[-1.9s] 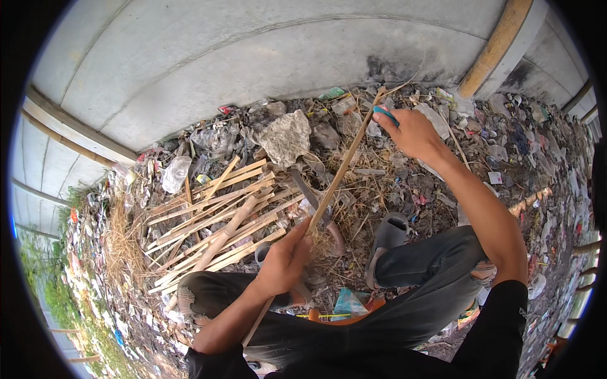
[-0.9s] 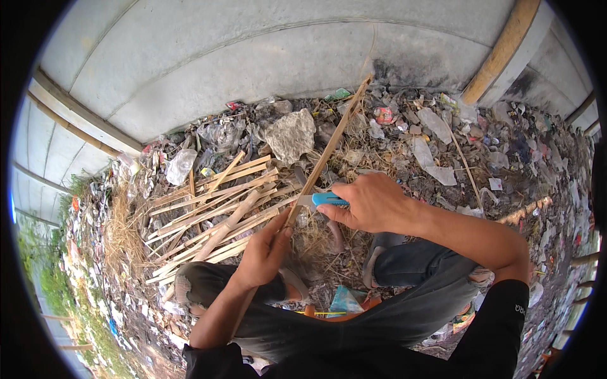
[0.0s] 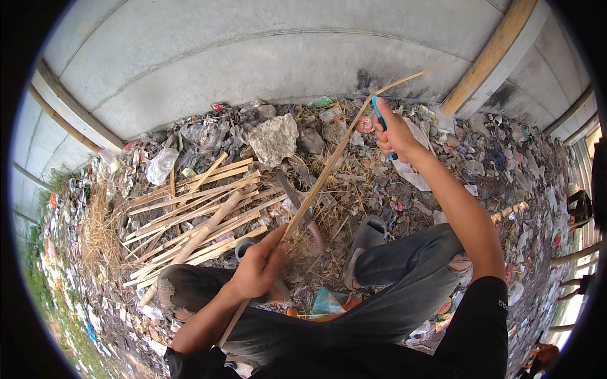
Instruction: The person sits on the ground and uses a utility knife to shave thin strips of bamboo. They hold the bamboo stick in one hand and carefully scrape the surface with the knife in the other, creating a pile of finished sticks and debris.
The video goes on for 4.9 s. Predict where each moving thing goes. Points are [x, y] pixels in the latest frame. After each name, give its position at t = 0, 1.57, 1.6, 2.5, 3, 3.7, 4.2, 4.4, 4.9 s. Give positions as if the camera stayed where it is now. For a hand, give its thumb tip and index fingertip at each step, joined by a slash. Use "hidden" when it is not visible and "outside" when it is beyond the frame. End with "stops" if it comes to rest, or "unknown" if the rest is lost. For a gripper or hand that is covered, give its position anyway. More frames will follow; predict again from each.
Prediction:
long bamboo strip: [300, 215] [299, 208] [299, 208] [315, 210] [314, 214] [292, 217] [282, 228] [282, 231] [289, 227]
blue utility knife: [381, 119] [410, 113] [406, 113] [416, 104] [398, 111] [316, 201] [343, 142] [340, 145] [370, 123]
left hand: [283, 251]/[284, 228] [275, 256]/[274, 231] [276, 257]/[275, 232] [284, 259]/[283, 235] [288, 259]/[291, 238] [295, 221]/[304, 217] [285, 232]/[287, 239] [285, 238]/[286, 244] [291, 234]/[293, 241]
right hand: [378, 102]/[383, 133] [397, 115]/[407, 122] [393, 118]/[404, 122] [394, 106]/[398, 111] [383, 117]/[382, 119] [310, 200]/[335, 197] [326, 152]/[356, 159] [334, 138]/[364, 151] [355, 130]/[372, 141]

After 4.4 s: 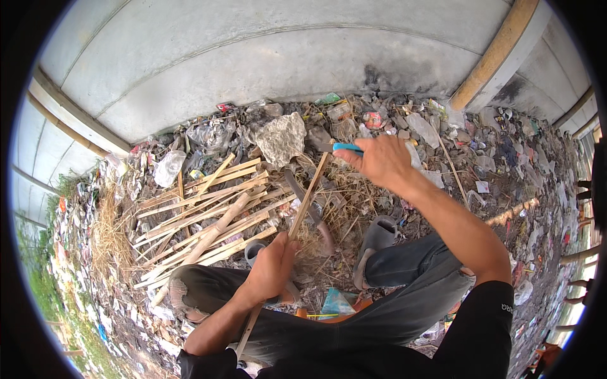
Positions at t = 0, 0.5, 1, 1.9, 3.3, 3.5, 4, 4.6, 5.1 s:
long bamboo strip: [289, 237] [296, 232] [314, 227] [295, 208] [274, 204] [278, 202] [292, 208] [298, 222] [327, 230]
blue utility knife: [347, 148] [378, 124] [392, 118] [333, 202] [381, 118] [387, 123] [348, 150] [331, 162] [405, 108]
left hand: [292, 244]/[294, 249] [299, 240]/[301, 247] [304, 254]/[311, 231] [293, 231]/[292, 208] [277, 224]/[275, 202] [280, 225]/[278, 204] [293, 227]/[290, 206] [299, 242]/[292, 225] [318, 257]/[315, 234]
right hand: [341, 141]/[372, 153] [363, 132]/[380, 142] [373, 119]/[374, 129] [325, 212]/[341, 208] [384, 125]/[371, 130] [388, 127]/[376, 134] [354, 157]/[354, 164] [326, 167]/[346, 174] [400, 111]/[409, 119]

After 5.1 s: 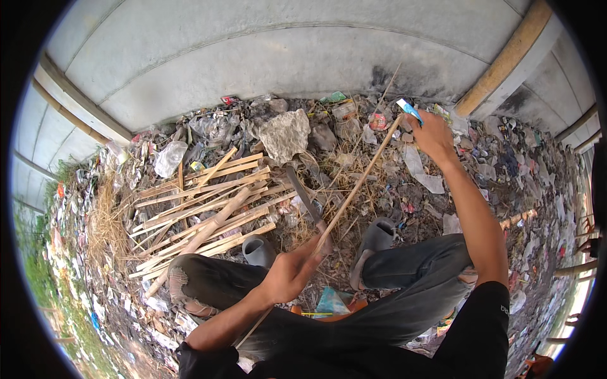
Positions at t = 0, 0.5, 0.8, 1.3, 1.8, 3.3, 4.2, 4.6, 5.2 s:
long bamboo strip: [328, 230] [329, 226] [330, 230] [312, 215] [304, 217] [320, 218] [300, 212] [313, 214] [313, 218]
blue utility knife: [412, 112] [414, 110] [418, 121] [343, 197] [325, 214] [407, 120] [320, 206] [346, 187] [365, 155]
left hand: [318, 257]/[316, 233] [319, 256]/[319, 234] [322, 260]/[319, 237] [310, 243]/[303, 217] [302, 244]/[297, 220] [296, 250]/[314, 239] [285, 236]/[303, 223] [292, 246]/[307, 232] [293, 248]/[306, 234]
right hand: [407, 115]/[415, 123] [400, 115]/[401, 121] [404, 121]/[404, 128] [341, 203]/[363, 211] [324, 208]/[348, 211] [383, 127]/[389, 134] [317, 216]/[338, 211] [338, 195]/[359, 199] [356, 160]/[375, 167]

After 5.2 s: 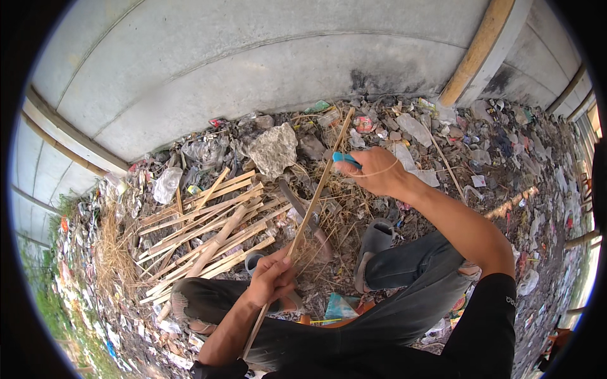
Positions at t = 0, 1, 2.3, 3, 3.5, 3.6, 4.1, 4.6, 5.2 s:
long bamboo strip: [303, 227] [307, 231] [328, 228] [331, 246] [333, 269] [330, 274] [328, 275] [351, 223] [334, 235]
blue utility knife: [347, 160] [369, 124] [393, 119] [404, 132] [404, 127] [403, 127] [401, 131] [409, 127] [408, 121]
left hand: [287, 259]/[299, 243] [293, 258]/[305, 244] [305, 268]/[318, 252] [321, 263]/[320, 233] outside outside outside [379, 277]/[388, 258] [320, 270]/[329, 253]
right hand: [337, 166]/[359, 170] [363, 129]/[382, 131] [380, 122]/[386, 121] [381, 118]/[384, 129] [385, 115]/[384, 122] [385, 117]/[383, 124] [380, 119]/[381, 127] [389, 113]/[396, 124] [387, 108]/[384, 117]

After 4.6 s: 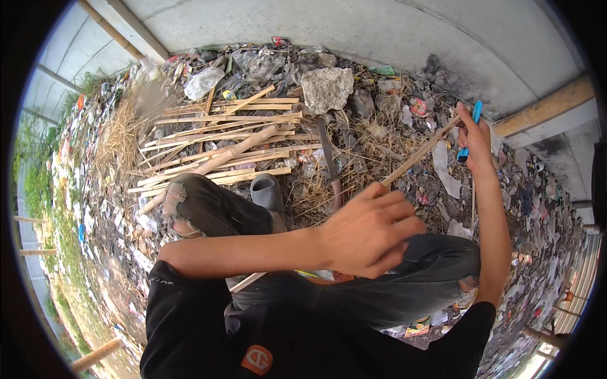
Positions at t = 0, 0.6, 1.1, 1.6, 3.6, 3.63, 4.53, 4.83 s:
long bamboo strip: [379, 187] [368, 186] [342, 157] [341, 155] [365, 174] [365, 174] [338, 157] [350, 169]
blue utility knife: [471, 128] [475, 122] [373, 153] [378, 140] [448, 129] [447, 128] [405, 113] [432, 121]
left hand: [398, 247]/[416, 231] [340, 215]/[352, 204] [323, 183]/[331, 164] [320, 183]/[329, 167] [321, 194]/[337, 203] [322, 194]/[337, 203] [314, 187]/[328, 175] [317, 202]/[328, 190]
right hand: [461, 105]/[461, 119] [463, 100]/[455, 106] [365, 159]/[381, 170] [373, 142]/[387, 151] [427, 121]/[425, 124] [425, 121]/[424, 124] [401, 114]/[411, 134] [424, 121]/[428, 136]

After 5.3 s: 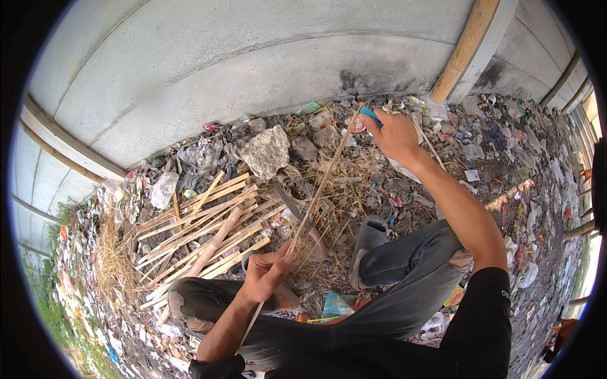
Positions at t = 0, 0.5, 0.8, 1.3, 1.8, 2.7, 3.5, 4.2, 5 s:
long bamboo strip: [304, 221] [299, 233] [295, 234] [307, 238] [298, 229] [287, 230] [301, 231] [297, 242] [278, 233]
blue utility knife: [371, 117] [372, 121] [363, 128] [378, 121] [365, 122] [328, 132] [371, 133] [357, 145] [326, 128]
left hand: [289, 255]/[287, 275] [282, 259]/[297, 254] [279, 255]/[294, 254] [291, 263]/[297, 270] [292, 255]/[296, 232] [288, 259]/[283, 233] [291, 272]/[293, 247] [294, 264]/[299, 239] [277, 256]/[281, 231]
right hand: [365, 122]/[377, 127] [367, 126]/[382, 121] [361, 133]/[374, 127] [360, 129]/[364, 129] [350, 134]/[360, 137] [326, 144]/[344, 155] [346, 129]/[351, 137] [329, 153]/[338, 156] [319, 141]/[340, 151]

